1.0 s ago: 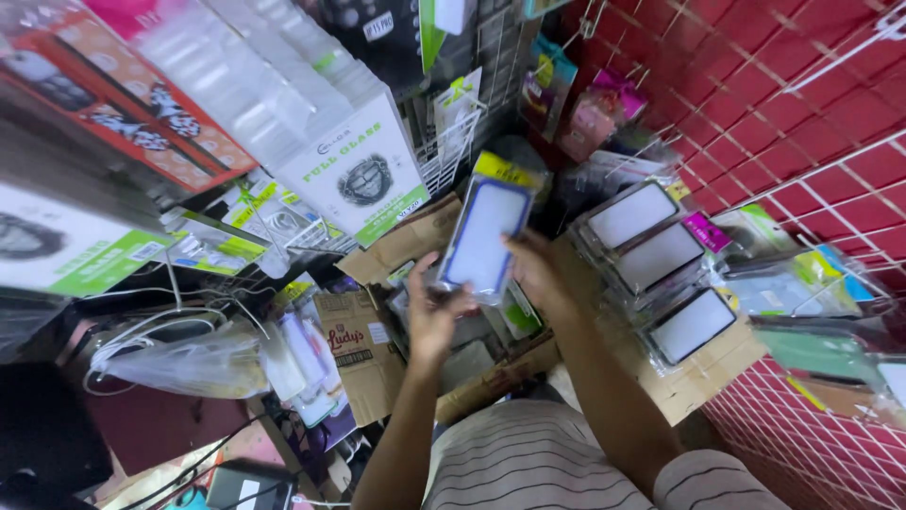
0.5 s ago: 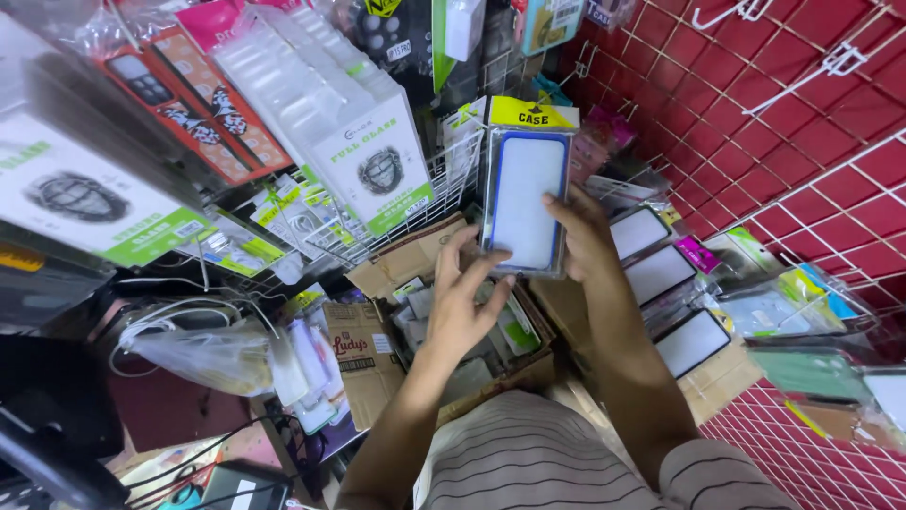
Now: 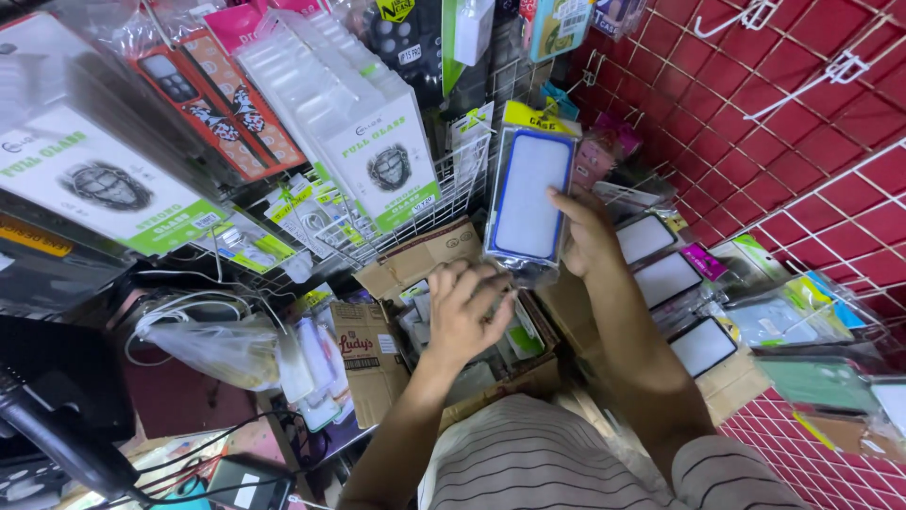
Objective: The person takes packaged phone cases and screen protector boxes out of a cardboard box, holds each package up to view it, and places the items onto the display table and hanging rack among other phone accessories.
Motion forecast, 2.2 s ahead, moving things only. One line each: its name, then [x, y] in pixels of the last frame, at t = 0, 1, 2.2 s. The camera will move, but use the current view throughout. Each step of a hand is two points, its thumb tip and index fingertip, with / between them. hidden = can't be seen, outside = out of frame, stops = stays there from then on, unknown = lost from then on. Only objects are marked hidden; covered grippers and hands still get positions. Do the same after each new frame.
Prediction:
clear plastic package with yellow CASE header: [532, 186] [556, 179] [599, 167]
blue-edged translucent phone case: [532, 195] [548, 195] [495, 316]
left hand: [510, 293]/[505, 282] [507, 256]/[512, 251] [449, 332]/[454, 321]
right hand: [553, 194]/[546, 180] [563, 206]/[565, 179] [609, 184]/[616, 161]

